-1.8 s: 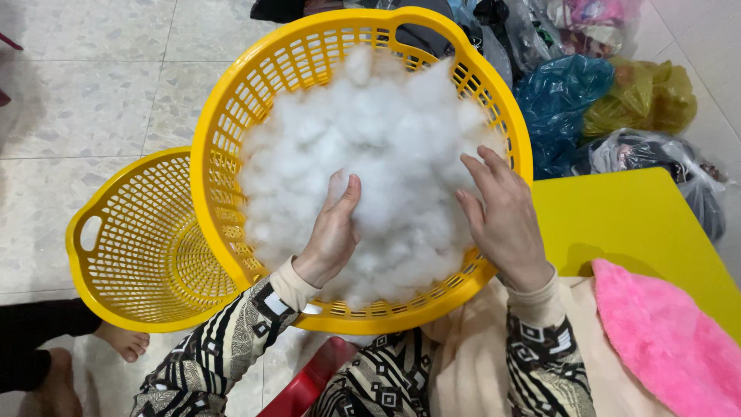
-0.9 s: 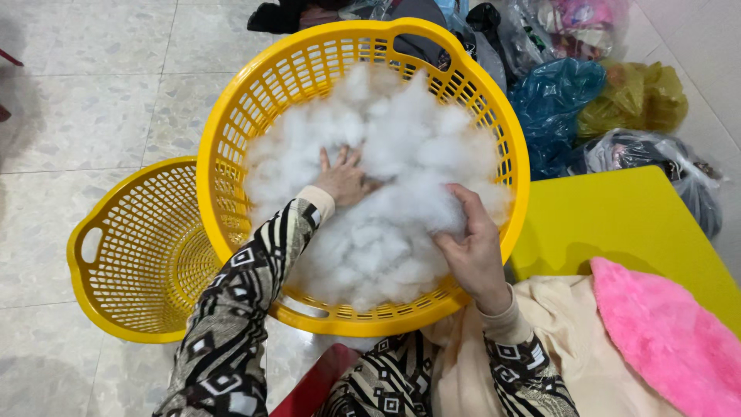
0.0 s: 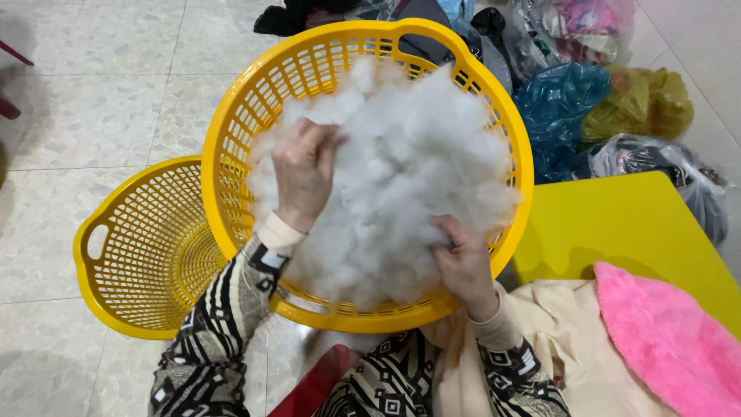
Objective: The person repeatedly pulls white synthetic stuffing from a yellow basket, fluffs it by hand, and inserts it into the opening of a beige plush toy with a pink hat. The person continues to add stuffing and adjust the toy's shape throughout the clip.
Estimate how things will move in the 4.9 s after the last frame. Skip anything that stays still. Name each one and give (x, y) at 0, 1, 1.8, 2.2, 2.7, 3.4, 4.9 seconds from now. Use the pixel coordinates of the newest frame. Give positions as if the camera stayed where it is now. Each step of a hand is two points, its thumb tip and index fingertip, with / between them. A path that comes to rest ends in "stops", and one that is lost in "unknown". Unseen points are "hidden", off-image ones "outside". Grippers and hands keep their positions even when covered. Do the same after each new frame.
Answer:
small white stuffing clump: (426, 232) (388, 224) (336, 229) (327, 219) (369, 231) (431, 213) (387, 218)
left hand: (337, 142)/(340, 136) (374, 233)/(394, 215) (326, 244)/(331, 212) (334, 236)/(321, 198) (342, 223)/(346, 221) (339, 185)/(344, 166) (321, 196)/(332, 194)
right hand: (435, 244)/(427, 221) (402, 231)/(393, 205) (377, 202)/(388, 183) (406, 181)/(408, 137) (401, 247)/(370, 211) (426, 219)/(416, 194) (409, 210)/(411, 205)

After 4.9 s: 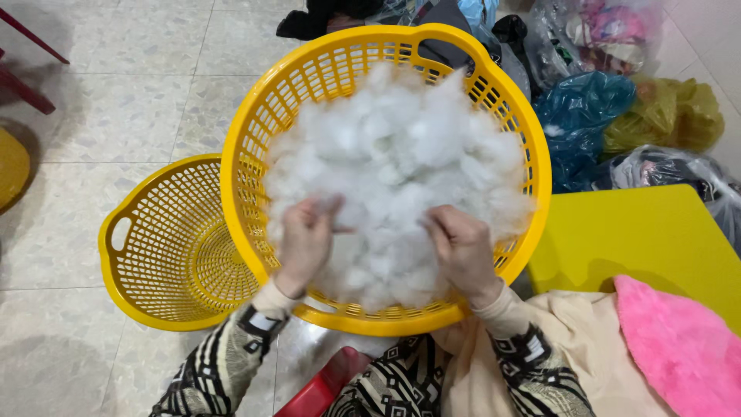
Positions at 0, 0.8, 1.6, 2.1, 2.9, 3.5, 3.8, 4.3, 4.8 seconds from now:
long matted white stuffing wad: hidden hidden hidden hidden outside (485, 228) (457, 246) (385, 250) (398, 228)
beige plush toy with pink hat: (604, 361) (604, 361) (613, 401) (636, 411) (617, 401) (607, 356) stops
left hand: (335, 199)/(346, 198) (397, 217)/(388, 165) outside outside/(528, 363) (534, 384)/(522, 329) (488, 254)/(471, 194) (416, 254)/(437, 232) (347, 206)/(357, 201) (384, 222)/(378, 184)
right hand: (422, 215)/(424, 210) (554, 260)/(574, 206) outside/(555, 397) outside/(513, 407) outside (503, 243)/(508, 225) (546, 208)/(543, 208) (458, 209)/(441, 183) (387, 244)/(385, 204)

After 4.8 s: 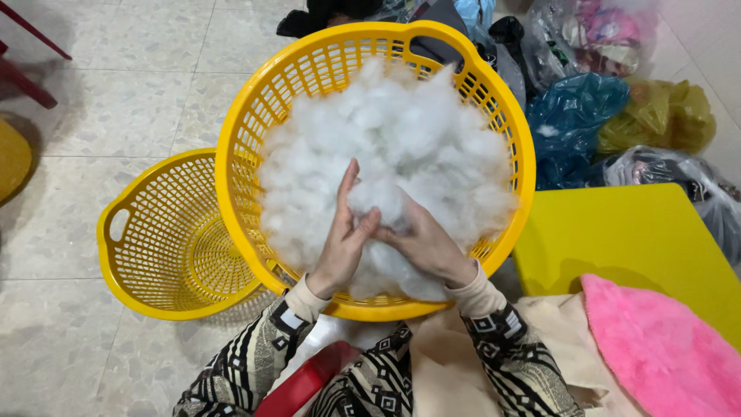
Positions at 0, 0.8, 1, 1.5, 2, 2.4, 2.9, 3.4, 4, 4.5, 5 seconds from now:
long matted white stuffing wad: (382, 214) (462, 216) (471, 212) (428, 209) (419, 221) (468, 206) (460, 203) (419, 213) (381, 198) (396, 210) (439, 224)
left hand: (367, 208)/(363, 171) (253, 75)/(250, 43) (379, 186)/(365, 139) (381, 180)/(374, 125) (365, 90)/(366, 75) (421, 180)/(426, 166) (433, 151)/(438, 123) (422, 194)/(427, 186) (388, 170)/(368, 135) (385, 169)/(395, 138) (383, 159)/(364, 110)
right hand: (370, 230)/(369, 190) (451, 203)/(444, 191) (463, 192)/(460, 177) (420, 206)/(419, 199) (417, 223)/(412, 216) (465, 202)/(460, 197) (473, 174)/(496, 155) (523, 119)/(496, 123) (413, 178)/(419, 142) (394, 195)/(382, 180) (447, 202)/(437, 182)

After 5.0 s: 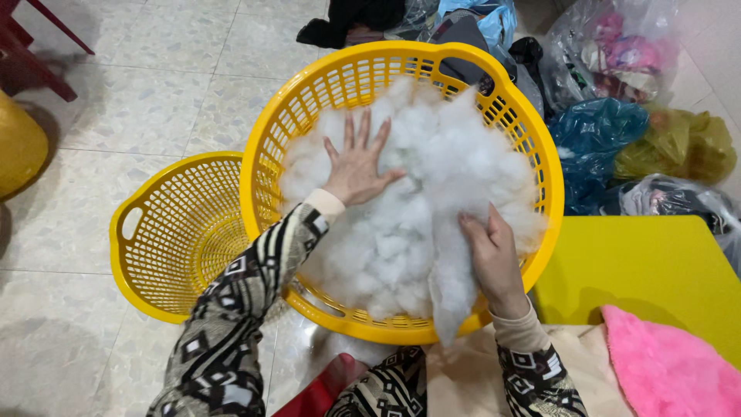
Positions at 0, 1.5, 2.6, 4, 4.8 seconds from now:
long matted white stuffing wad: (455, 243) (487, 268) (385, 256) (377, 257) (414, 233)
left hand: (399, 173)/(383, 123) (406, 148)/(394, 123) (387, 263)/(402, 246) (386, 253)/(386, 236) (415, 240)/(411, 209)
right hand: (464, 221)/(455, 200) (499, 242)/(493, 240) (607, 178)/(608, 192) (532, 155)/(537, 160) (421, 240)/(421, 219)

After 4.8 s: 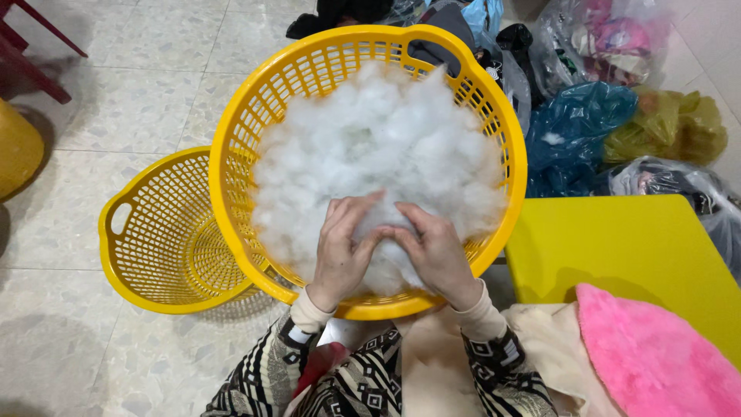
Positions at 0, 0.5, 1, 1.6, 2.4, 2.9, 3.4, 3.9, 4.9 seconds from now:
long matted white stuffing wad: (384, 222) (397, 254) (399, 221) (401, 247) (343, 229) (361, 249) (456, 212) (469, 200) (405, 173)
left hand: (385, 229)/(378, 199) (277, 127)/(290, 125) (373, 219)/(367, 183) (406, 254)/(405, 239) (326, 203)/(332, 191) (287, 143)/(307, 133) (416, 189)/(410, 135) (404, 195)/(398, 160) (412, 166)/(412, 155)
right hand: (392, 229)/(393, 208) (407, 254)/(405, 240) (404, 228)/(430, 197) (429, 229)/(433, 228) (387, 237)/(379, 191) (368, 246)/(369, 242) (439, 229)/(440, 212) (459, 208)/(467, 189) (467, 219)/(468, 211)

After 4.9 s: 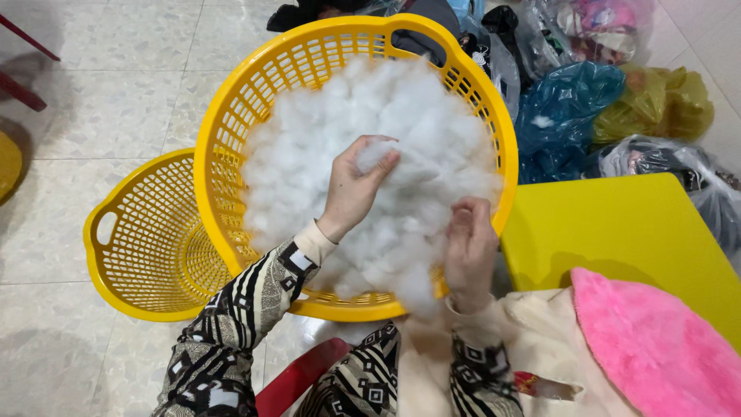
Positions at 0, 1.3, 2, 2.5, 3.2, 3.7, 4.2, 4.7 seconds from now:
long matted white stuffing wad: (391, 162) (385, 203) (312, 231) (339, 218) (325, 229) (335, 220) (402, 233) (426, 224)
left hand: (397, 155)/(397, 144) (392, 209)/(398, 202) (326, 244)/(323, 226) (352, 235)/(329, 192) (333, 239)/(326, 207) (330, 215)/(333, 206) (288, 187)/(293, 186) (317, 211)/(306, 160)
right hand: (455, 205)/(456, 197) (418, 190)/(421, 192) (499, 128)/(501, 129) (406, 185)/(420, 136) (426, 153)/(433, 127) (408, 184)/(426, 135) (393, 234)/(392, 230) (418, 229)/(418, 212)

